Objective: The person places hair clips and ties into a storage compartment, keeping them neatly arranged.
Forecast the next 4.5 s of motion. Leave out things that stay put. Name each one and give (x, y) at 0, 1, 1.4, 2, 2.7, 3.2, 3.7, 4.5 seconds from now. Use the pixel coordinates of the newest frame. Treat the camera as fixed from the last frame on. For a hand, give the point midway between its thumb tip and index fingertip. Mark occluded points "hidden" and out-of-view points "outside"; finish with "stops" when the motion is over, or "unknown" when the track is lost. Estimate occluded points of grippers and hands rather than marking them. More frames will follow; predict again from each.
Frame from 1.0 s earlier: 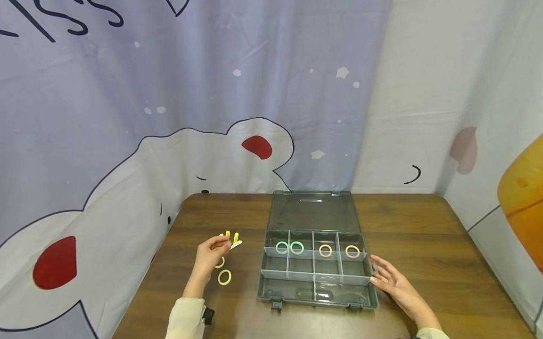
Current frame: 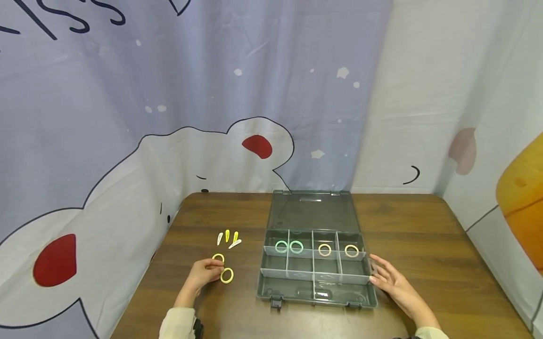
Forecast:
yellow hair tie: (227, 275) (237, 276) (239, 265) (251, 250) (273, 250) (278, 256) (280, 259) (279, 265)
left hand: (222, 266) (232, 270) (235, 260) (248, 246) (267, 246) (273, 251) (276, 255) (270, 250)

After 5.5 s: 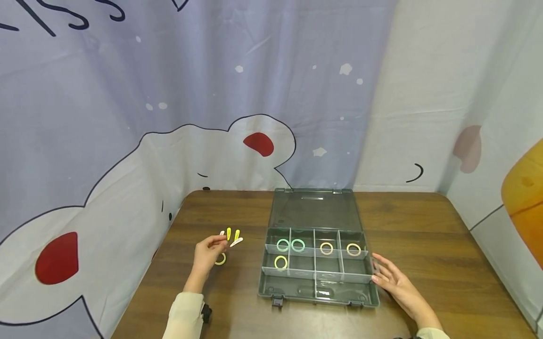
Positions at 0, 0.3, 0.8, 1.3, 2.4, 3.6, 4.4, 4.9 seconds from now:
yellow hair tie: (220, 258) (220, 258) (220, 258) (223, 257) (228, 253) (267, 241) (299, 247) (307, 255)
left hand: (225, 239) (213, 242) (209, 251) (217, 254) (223, 249) (261, 237) (293, 241) (300, 250)

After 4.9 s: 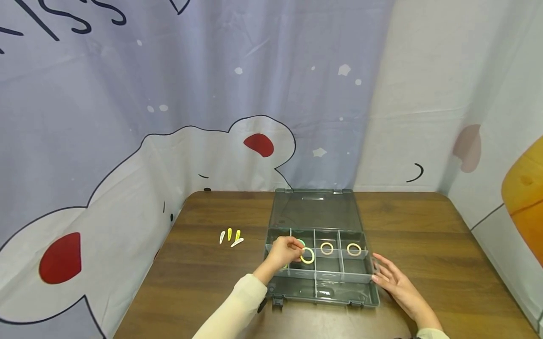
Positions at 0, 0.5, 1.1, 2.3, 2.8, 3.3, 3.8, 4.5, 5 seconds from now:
yellow hair tie: (307, 255) (308, 260) (308, 262) (303, 267) stops
left hand: (301, 250) (301, 254) (301, 256) (284, 244) (256, 237) (234, 236) (233, 240) stops

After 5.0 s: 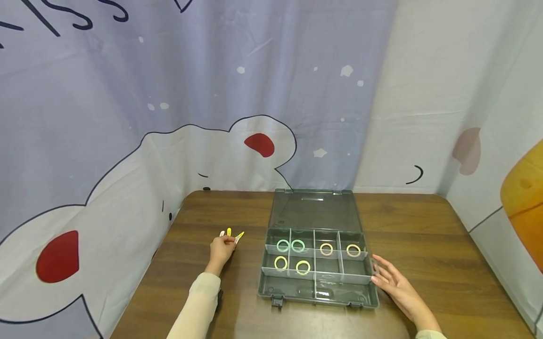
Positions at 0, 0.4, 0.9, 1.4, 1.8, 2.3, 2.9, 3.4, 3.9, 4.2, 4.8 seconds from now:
white hair clip: (237, 240) (241, 243) (257, 239) (281, 248) (294, 261) (305, 276) (309, 283) (310, 286) stops
left hand: (233, 241) (237, 241) (254, 240) (278, 248) (291, 261) (302, 275) (304, 284) (305, 288) (304, 289) (301, 284) (263, 250)

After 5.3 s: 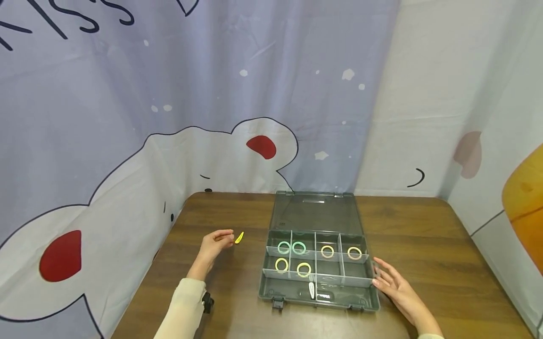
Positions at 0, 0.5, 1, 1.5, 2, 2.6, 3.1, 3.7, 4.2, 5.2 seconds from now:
white hair clip: (223, 237) (223, 237) (223, 236) (223, 235) (222, 236) (236, 232) (258, 235) (288, 259) (299, 277) (302, 291)
left hand: (231, 233) (217, 233) (220, 235) (220, 237) (220, 237) (233, 235) (256, 238) (284, 262) (293, 279) (295, 287)

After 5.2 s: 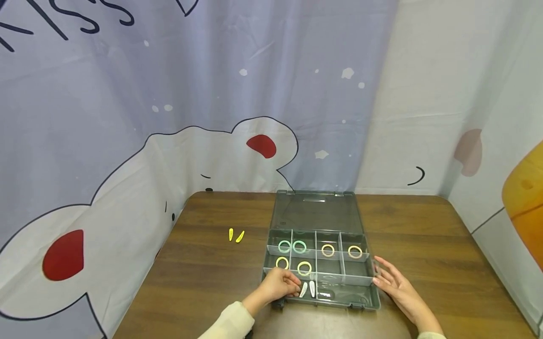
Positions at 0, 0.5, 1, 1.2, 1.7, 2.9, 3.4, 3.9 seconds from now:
left hand: (296, 285) (289, 276) (256, 242) (244, 235) (236, 230) (240, 236) (239, 238) (242, 235)

